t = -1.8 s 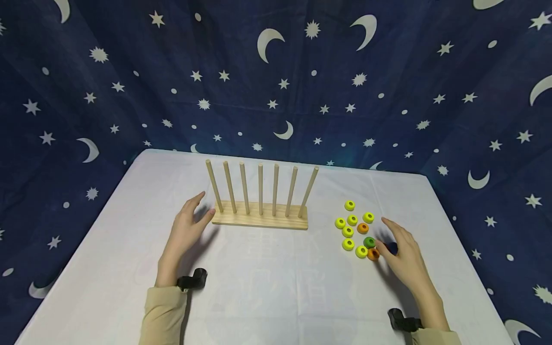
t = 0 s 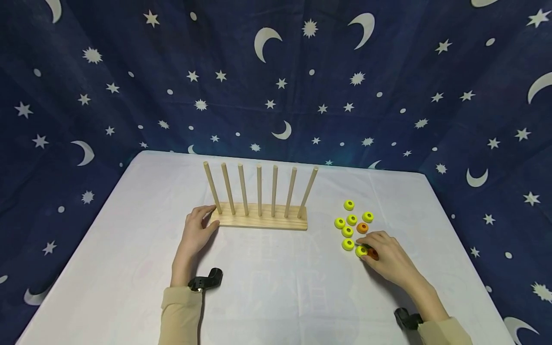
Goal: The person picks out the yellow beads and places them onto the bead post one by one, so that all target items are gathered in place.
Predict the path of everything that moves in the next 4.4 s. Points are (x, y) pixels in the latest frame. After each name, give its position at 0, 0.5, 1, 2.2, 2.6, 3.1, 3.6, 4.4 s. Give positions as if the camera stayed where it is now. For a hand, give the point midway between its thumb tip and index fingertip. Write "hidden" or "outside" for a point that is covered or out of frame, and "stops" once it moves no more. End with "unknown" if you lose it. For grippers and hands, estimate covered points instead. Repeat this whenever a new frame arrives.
yellow bead: (361, 251) (362, 251) (361, 246) (342, 212) (336, 198) (329, 183) (321, 169) (317, 169)
right hand: (362, 251) (362, 254) (361, 248) (341, 214) (335, 199) (327, 184) (320, 170) (314, 169)

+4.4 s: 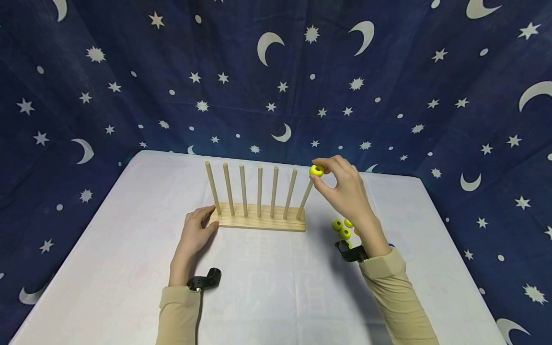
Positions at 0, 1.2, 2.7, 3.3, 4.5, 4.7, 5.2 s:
yellow bead: (317, 171) (298, 218) stops
yellow bead: (345, 246) (345, 246) (345, 246) (346, 246) (344, 235) (342, 228) (341, 208)
right hand: (314, 171) (321, 178) (347, 237) (347, 248) (345, 237) (343, 230) (343, 210)

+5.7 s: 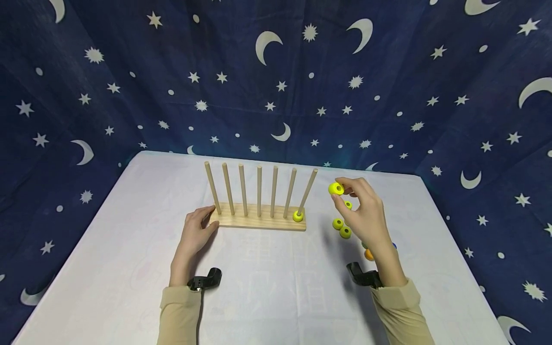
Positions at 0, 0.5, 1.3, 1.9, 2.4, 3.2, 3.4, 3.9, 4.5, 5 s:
yellow bead: (336, 189) (327, 175) (316, 167) (313, 173) (304, 200) (299, 212) stops
right hand: (338, 189) (329, 176) (318, 167) (313, 172) (312, 175) (323, 186) (330, 194) (344, 210) (348, 225) (350, 230)

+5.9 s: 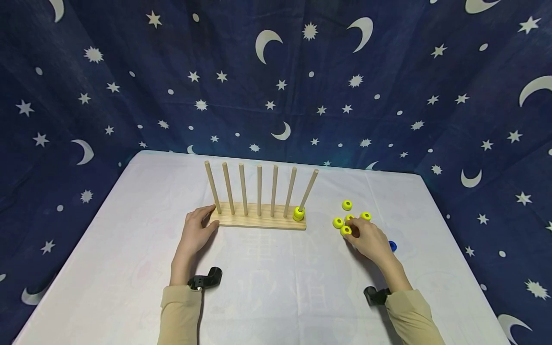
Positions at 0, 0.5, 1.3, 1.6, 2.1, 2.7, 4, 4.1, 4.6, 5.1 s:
yellow bead: (346, 230) (347, 232) (347, 221) (345, 216) (340, 204) (336, 191) (321, 169) (320, 169) (314, 171) (316, 172)
right hand: (348, 232) (349, 233) (348, 223) (346, 218) (342, 205) (338, 191) (323, 169) (321, 168) (315, 170) (316, 172)

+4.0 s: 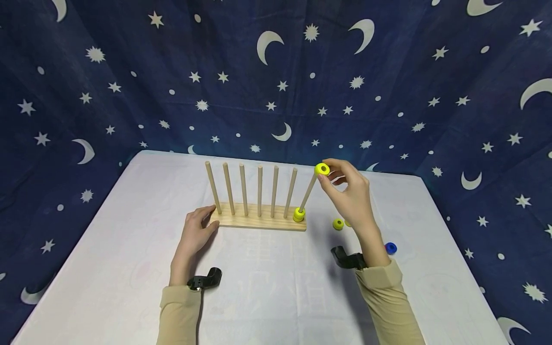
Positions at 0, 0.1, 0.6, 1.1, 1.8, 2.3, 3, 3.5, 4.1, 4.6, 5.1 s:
yellow bead: (322, 170) (320, 170) (315, 172) (316, 174) (301, 209) stops
right hand: (323, 170) (322, 170) (316, 171) (316, 173) (318, 176) (326, 187) (341, 205) (344, 215) (340, 222) stops

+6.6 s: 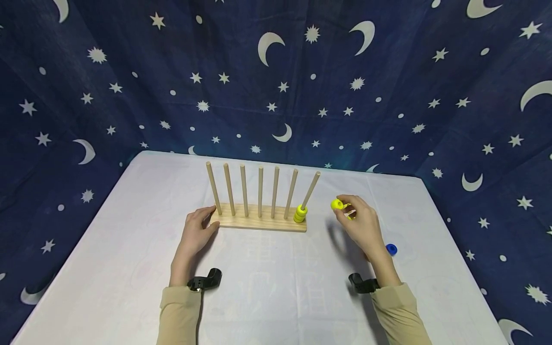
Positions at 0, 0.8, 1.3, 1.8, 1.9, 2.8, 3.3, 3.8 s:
yellow bead: (336, 204) (331, 190) (327, 179) (322, 172) (321, 171) (315, 174) stops
right hand: (339, 204) (333, 190) (330, 180) (323, 172) (323, 171) (317, 173) stops

